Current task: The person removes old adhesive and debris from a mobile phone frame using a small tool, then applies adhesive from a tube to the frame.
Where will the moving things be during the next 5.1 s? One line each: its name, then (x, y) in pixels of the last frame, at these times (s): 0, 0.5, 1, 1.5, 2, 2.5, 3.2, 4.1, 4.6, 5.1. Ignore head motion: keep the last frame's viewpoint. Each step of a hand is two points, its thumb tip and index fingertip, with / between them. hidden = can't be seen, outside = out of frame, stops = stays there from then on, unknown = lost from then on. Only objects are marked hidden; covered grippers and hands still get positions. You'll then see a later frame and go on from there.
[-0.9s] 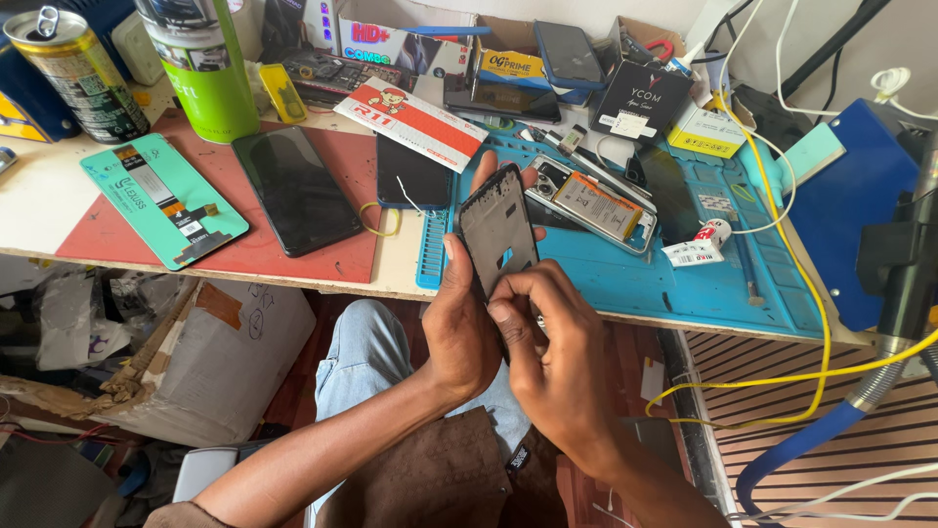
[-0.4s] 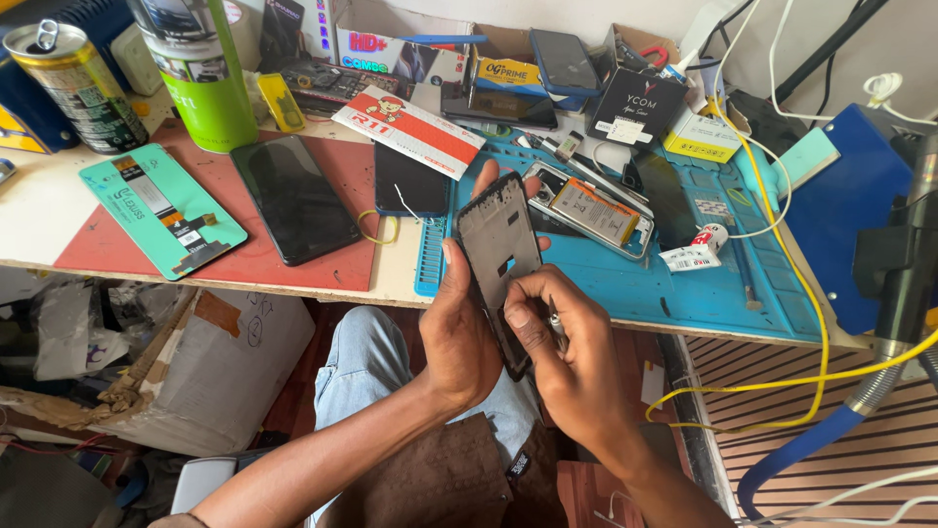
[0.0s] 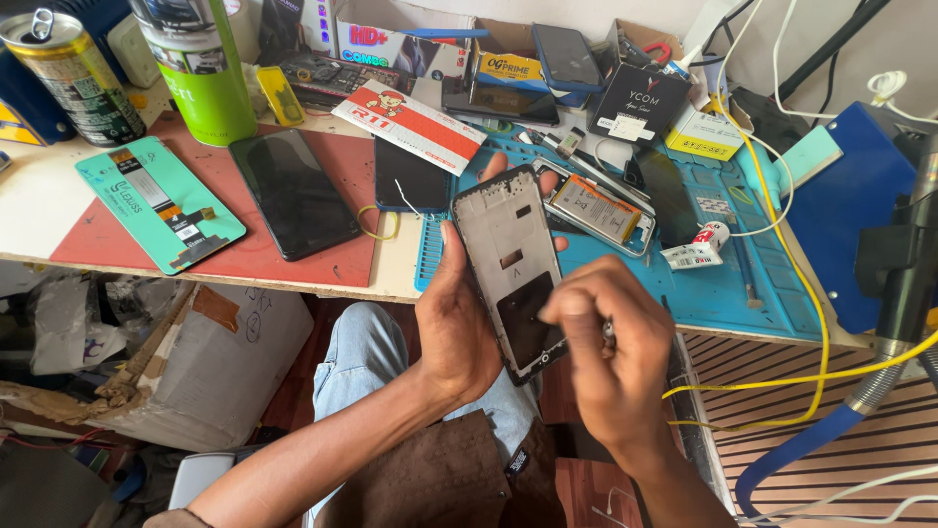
black phone frame with grey inner plate: (511, 273) (506, 264) (509, 260) (538, 278) (550, 269) (549, 270) (550, 270) (547, 272) (548, 275) (542, 268)
small thin metal scraping tool: (607, 333) (593, 321) (579, 310) (565, 298) (578, 306) (579, 311) (578, 319) (575, 330) (570, 349) (579, 325)
left hand: (437, 220)/(494, 159) (439, 212)/(488, 159) (444, 203)/(496, 157) (494, 218)/(564, 224) (507, 229)/(568, 249) (508, 233)/(561, 252) (507, 230)/(564, 249) (503, 236)/(555, 251) (505, 236)/(558, 252) (497, 237)/(561, 238)
right hand: (570, 284)/(560, 311) (482, 319)/(473, 266) (482, 304)/(482, 241) (532, 288)/(534, 241) (540, 269)/(540, 243) (537, 269)/(539, 249) (536, 279)/(537, 263) (535, 284)/(532, 263) (532, 306)/(524, 294) (523, 299)/(533, 270)

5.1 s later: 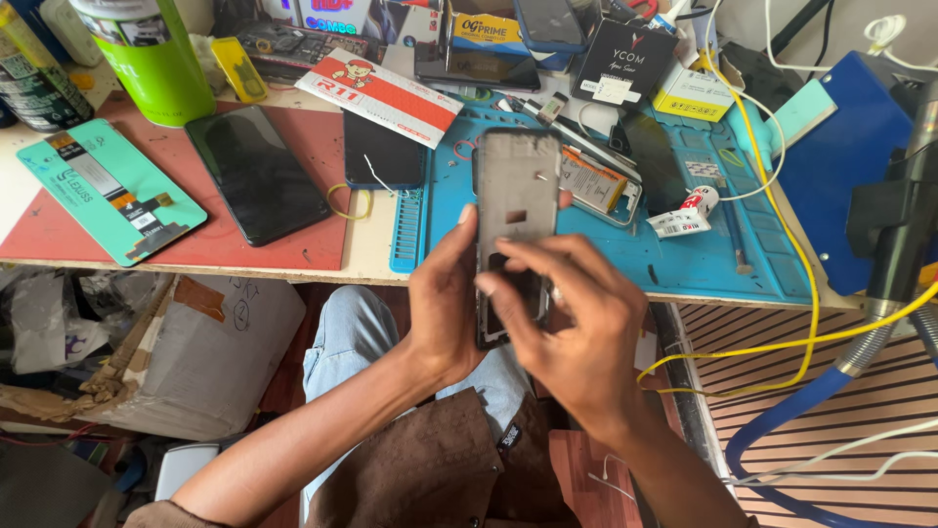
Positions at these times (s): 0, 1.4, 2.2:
black phone frame with grey inner plate: (516, 238) (468, 216) (456, 215)
small thin metal scraping tool: (554, 296) (518, 305) (517, 279)
left hand: (467, 207)/(535, 205) (431, 266)/(466, 178) (411, 228)/(458, 168)
right hand: (495, 271)/(503, 240) (471, 294)/(471, 287) (479, 274)/(473, 270)

